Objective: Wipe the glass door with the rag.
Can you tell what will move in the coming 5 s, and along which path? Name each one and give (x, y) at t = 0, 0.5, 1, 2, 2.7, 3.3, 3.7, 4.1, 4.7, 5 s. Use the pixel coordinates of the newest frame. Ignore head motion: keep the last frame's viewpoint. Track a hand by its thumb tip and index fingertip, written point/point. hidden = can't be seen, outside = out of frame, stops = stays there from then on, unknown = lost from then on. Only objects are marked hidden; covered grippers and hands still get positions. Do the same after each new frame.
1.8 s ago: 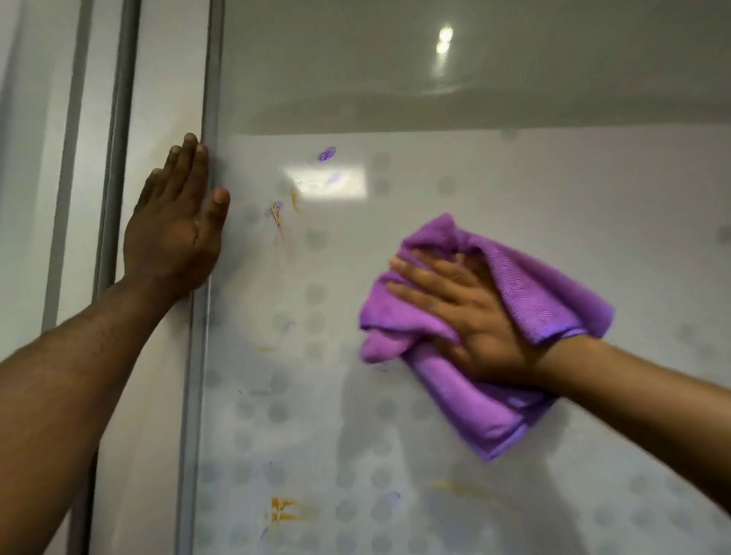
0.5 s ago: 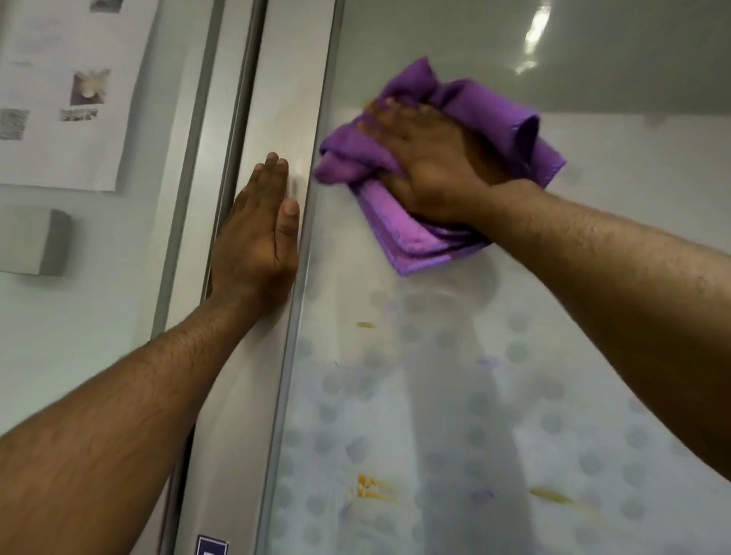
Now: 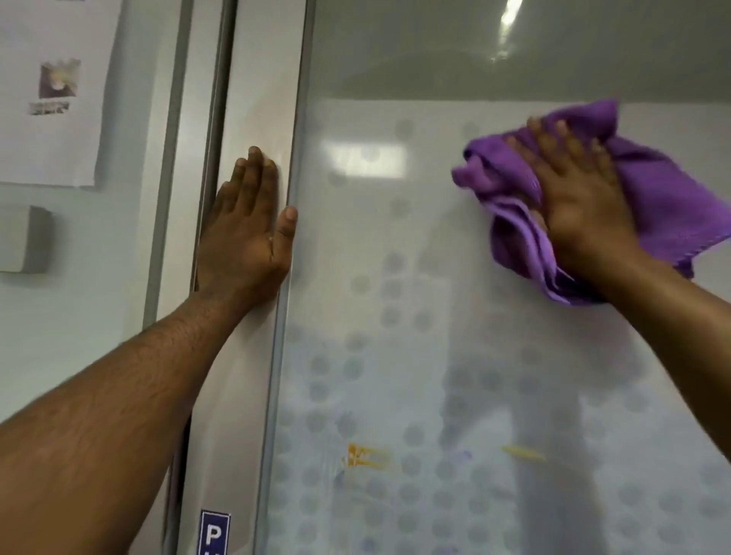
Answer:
purple microfiber rag: (588, 200) (465, 346) (712, 319) outside (694, 532) (566, 429) (557, 380) outside (347, 534) outside
left hand: (285, 209)/(263, 160) (287, 215)/(270, 164) (447, 228)/(424, 162) (620, 249)/(602, 176) (616, 238)/(596, 176) (338, 262)/(319, 214) (284, 302)/(270, 257) stops
right hand: (505, 185)/(510, 142) (408, 353)/(414, 274) (640, 282)/(686, 222) (664, 431)/(696, 365) (645, 529)/(630, 461) (502, 436)/(492, 369) (485, 363)/(481, 306) outside/(317, 543) (307, 534)/(268, 482) outside

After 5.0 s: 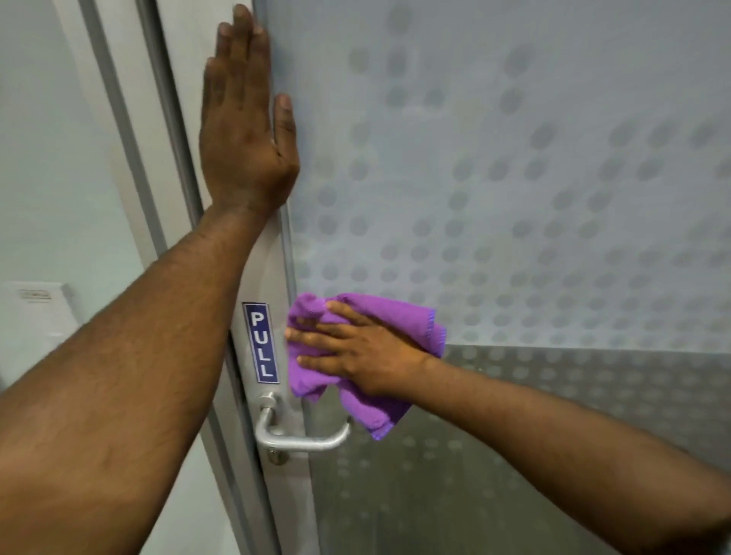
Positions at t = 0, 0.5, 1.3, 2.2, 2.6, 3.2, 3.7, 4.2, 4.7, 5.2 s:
purple microfiber rag: (365, 357) (505, 412) (514, 383) (507, 314) outside (561, 354) outside outside outside outside
left hand: (271, 91)/(242, 28) (275, 98)/(239, 31) (279, 90)/(241, 22) (399, 108)/(361, 18) (597, 87)/outside (610, 105)/(615, 4) (609, 105)/(617, 2) (622, 99)/outside outside outside
right hand: (341, 366)/(299, 353) (473, 399)/(436, 381) (488, 368)/(446, 346) (483, 320)/(441, 290) outside (517, 343)/(555, 294) outside outside outside outside

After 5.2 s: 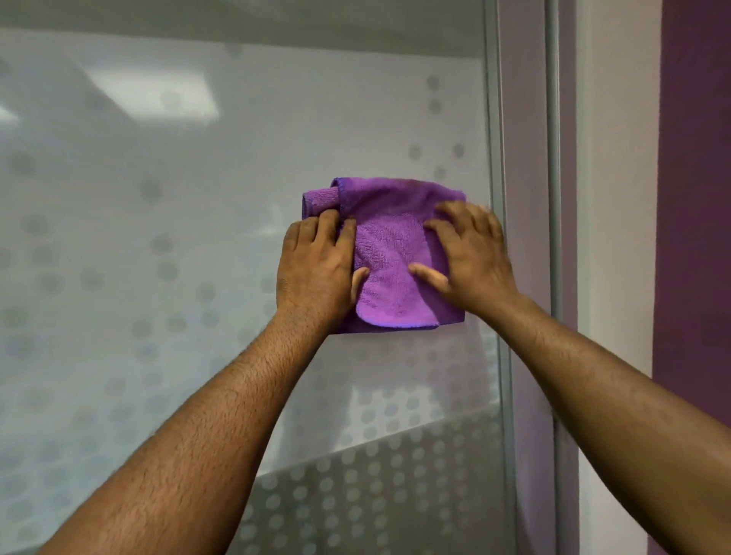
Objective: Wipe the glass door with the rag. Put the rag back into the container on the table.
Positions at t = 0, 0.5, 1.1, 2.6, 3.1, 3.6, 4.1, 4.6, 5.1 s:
purple microfiber rag: (388, 254) (388, 298) outside hidden hidden hidden hidden hidden hidden
left hand: (365, 269)/(341, 218) (341, 298)/(330, 291) outside unknown
right hand: (414, 267)/(434, 220) (425, 290)/(424, 276) outside unknown

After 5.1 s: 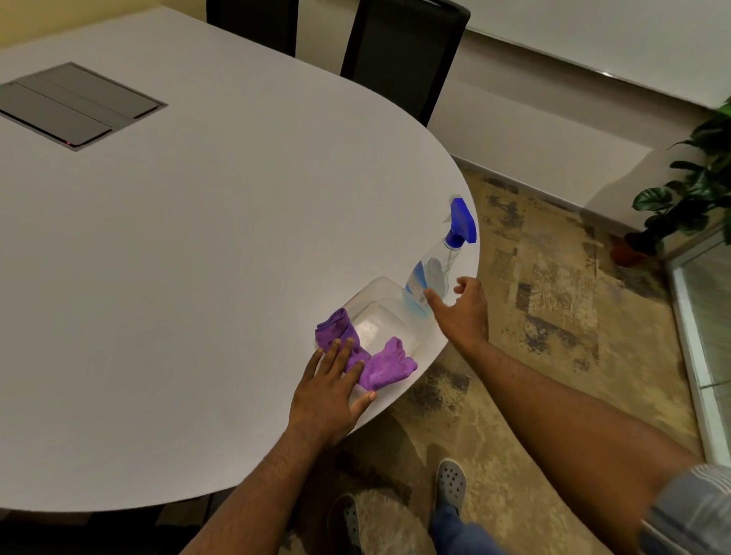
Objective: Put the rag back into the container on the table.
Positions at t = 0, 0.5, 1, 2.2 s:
clear spray bottle with blue nozzle: (437, 262) (438, 262) (440, 259) (405, 281)
left hand: (376, 390)/(362, 350) (380, 387)/(362, 349) (388, 382)/(366, 347) (390, 380)/(367, 343)
right hand: (426, 286)/(456, 277) (433, 258)/(458, 248) (439, 249)/(451, 246) (395, 285)/(411, 264)

